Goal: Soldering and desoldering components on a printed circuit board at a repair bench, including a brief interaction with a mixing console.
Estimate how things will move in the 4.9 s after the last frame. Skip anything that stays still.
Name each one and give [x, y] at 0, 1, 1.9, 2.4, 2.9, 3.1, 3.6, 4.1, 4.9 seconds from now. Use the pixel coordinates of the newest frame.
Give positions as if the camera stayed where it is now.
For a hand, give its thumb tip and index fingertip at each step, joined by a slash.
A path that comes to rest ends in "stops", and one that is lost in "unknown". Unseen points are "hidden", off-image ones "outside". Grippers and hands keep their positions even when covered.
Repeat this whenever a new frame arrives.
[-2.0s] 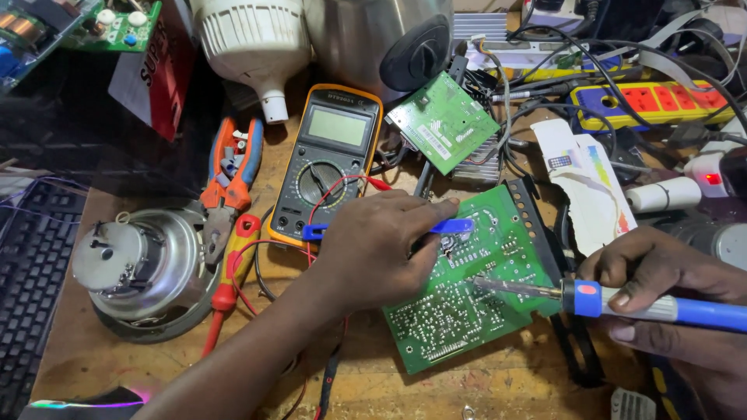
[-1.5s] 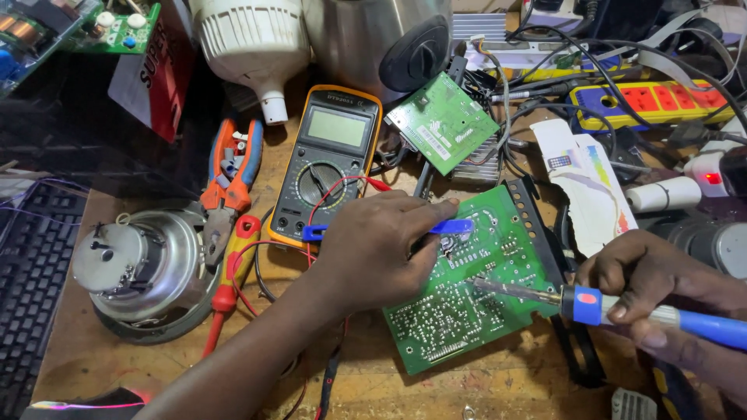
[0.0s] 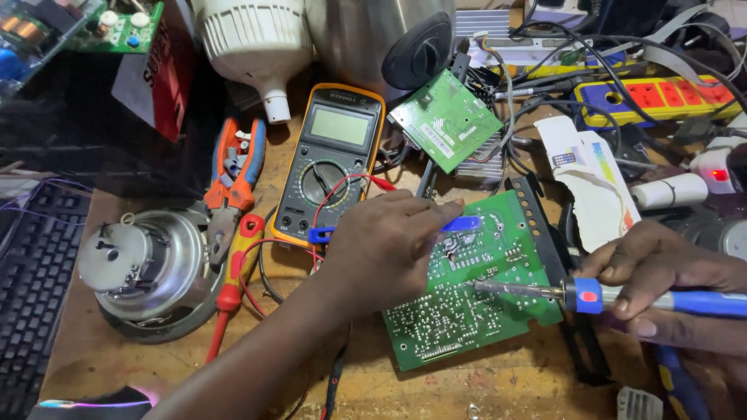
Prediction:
large green circuit board: [465, 280] [469, 281] [468, 281] [463, 281] [458, 284] [458, 284] [472, 291] [467, 280] [433, 257]
blue-handled soldering iron: [624, 299] [629, 293] [628, 295] [622, 322] [618, 309] [617, 301] [627, 307] [642, 304] [645, 305]
blue toothbrush: [397, 231] [397, 230] [395, 231] [397, 230] [394, 232] [394, 231] [381, 288] [382, 243] [340, 232]
left hand: [429, 238]/[462, 207] [429, 239]/[462, 206] [431, 239]/[461, 207] [429, 236]/[462, 206] [410, 250]/[460, 209] [413, 247]/[460, 209] [419, 312]/[416, 316] [419, 259]/[419, 269] [409, 226]/[386, 220]
right hand: [626, 326]/[618, 317] [636, 300]/[618, 292] [627, 301]/[613, 296] [623, 328]/[609, 323] [619, 308]/[599, 309] [618, 298]/[604, 303] [615, 303]/[608, 312] [633, 298]/[625, 300] [629, 296]/[629, 305]

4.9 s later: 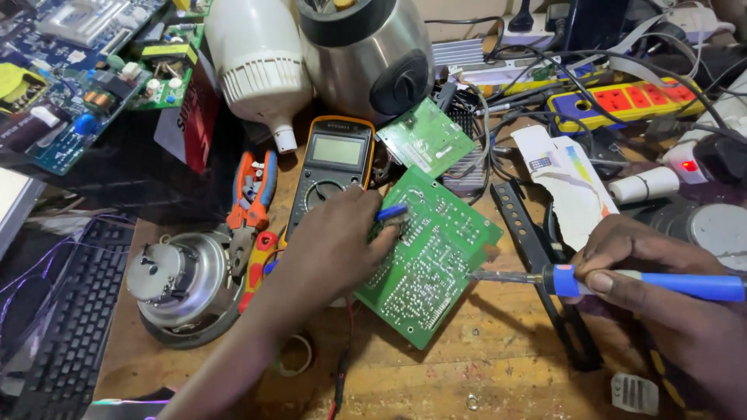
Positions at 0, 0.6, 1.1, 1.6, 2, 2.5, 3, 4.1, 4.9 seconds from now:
large green circuit board: [423, 257] [454, 291] [460, 288] [469, 275] [470, 276] [468, 278] [472, 278] [474, 292] [474, 293]
blue-handled soldering iron: [603, 282] [666, 276] [603, 257] [613, 275] [612, 287] [610, 277] [613, 277] [617, 285] [625, 277]
blue toothbrush: [338, 239] [363, 263] [379, 328] [393, 324] [393, 325] [392, 324] [381, 321] [419, 305] [390, 309]
left hand: [398, 230]/[379, 227] [416, 257]/[417, 246] [436, 351]/[429, 270] [450, 341]/[442, 268] [449, 345]/[442, 268] [438, 347]/[440, 267] [421, 332]/[438, 311] [442, 296]/[442, 298] [420, 309]/[415, 304]
right hand: [588, 275]/[591, 283] [666, 269]/[643, 261] [589, 251]/[582, 257] [604, 266]/[592, 269] [608, 287]/[598, 288] [606, 274]/[595, 279] [603, 273]/[596, 282] [610, 282]/[597, 277] [622, 274]/[613, 264]

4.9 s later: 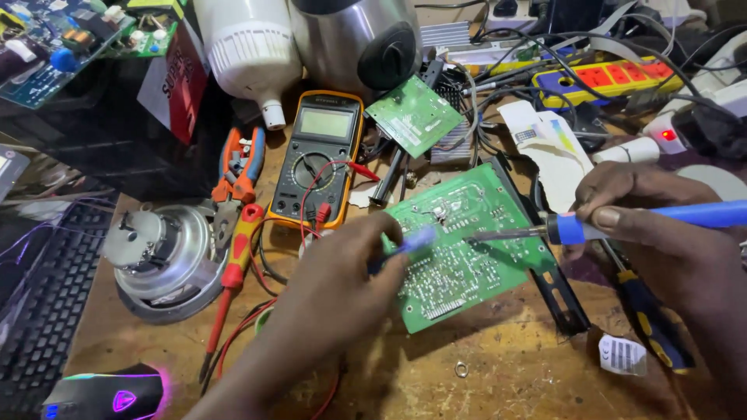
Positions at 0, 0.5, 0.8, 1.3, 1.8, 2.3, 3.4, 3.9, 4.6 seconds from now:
large green circuit board: [458, 246] [462, 254] [463, 254] [462, 253] [462, 254] [462, 253] [463, 253] [464, 255] [467, 258]
blue-handled soldering iron: [605, 225] [598, 225] [598, 228] [598, 231] [598, 234] [598, 237] [586, 197] [586, 201] [607, 200]
blue toothbrush: [373, 265] [381, 253] [378, 251] [377, 250] [378, 252] [377, 251] [374, 249] [367, 242] [412, 308]
left hand: [404, 264]/[399, 261] [409, 260]/[405, 213] [409, 257]/[407, 214] [411, 258]/[406, 214] [411, 259]/[406, 214] [408, 257]/[404, 213] [410, 256]/[405, 215] [403, 249]/[409, 205] [429, 308]/[461, 286]
right hand: [601, 222]/[593, 214] [597, 220]/[579, 216] [593, 222]/[579, 224] [596, 227]/[580, 229] [597, 230]/[582, 230] [599, 239]/[583, 242] [576, 207]/[568, 214] [573, 210]/[570, 221] [591, 199]/[582, 209]

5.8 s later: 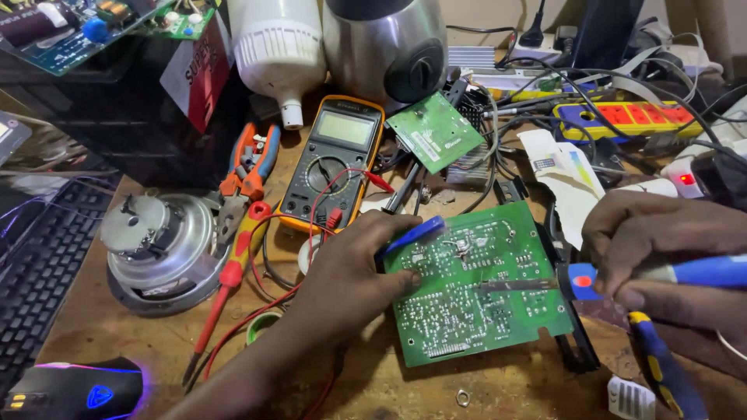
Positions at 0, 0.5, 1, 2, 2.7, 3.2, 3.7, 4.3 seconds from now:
blue-handled soldering iron: [621, 279] [626, 288] [624, 287] [634, 290] [623, 284] [620, 300] [620, 301] [615, 287]
blue toothbrush: [381, 252] [379, 250] [378, 250] [372, 243] [398, 284] [410, 306] [396, 306] [360, 279]
left hand: [422, 280]/[418, 217] [426, 280]/[425, 222] [426, 280]/[423, 222] [422, 253]/[417, 209] [425, 285]/[435, 277] [426, 311]/[452, 297] [415, 308]/[441, 287] [426, 278]/[404, 212]
right hand: [610, 292]/[605, 303] [617, 310]/[603, 323] [589, 310]/[588, 307] [578, 294]/[587, 301] [573, 290]/[586, 297] [573, 308]/[579, 314] [568, 311]/[582, 316] [578, 301]/[585, 299]

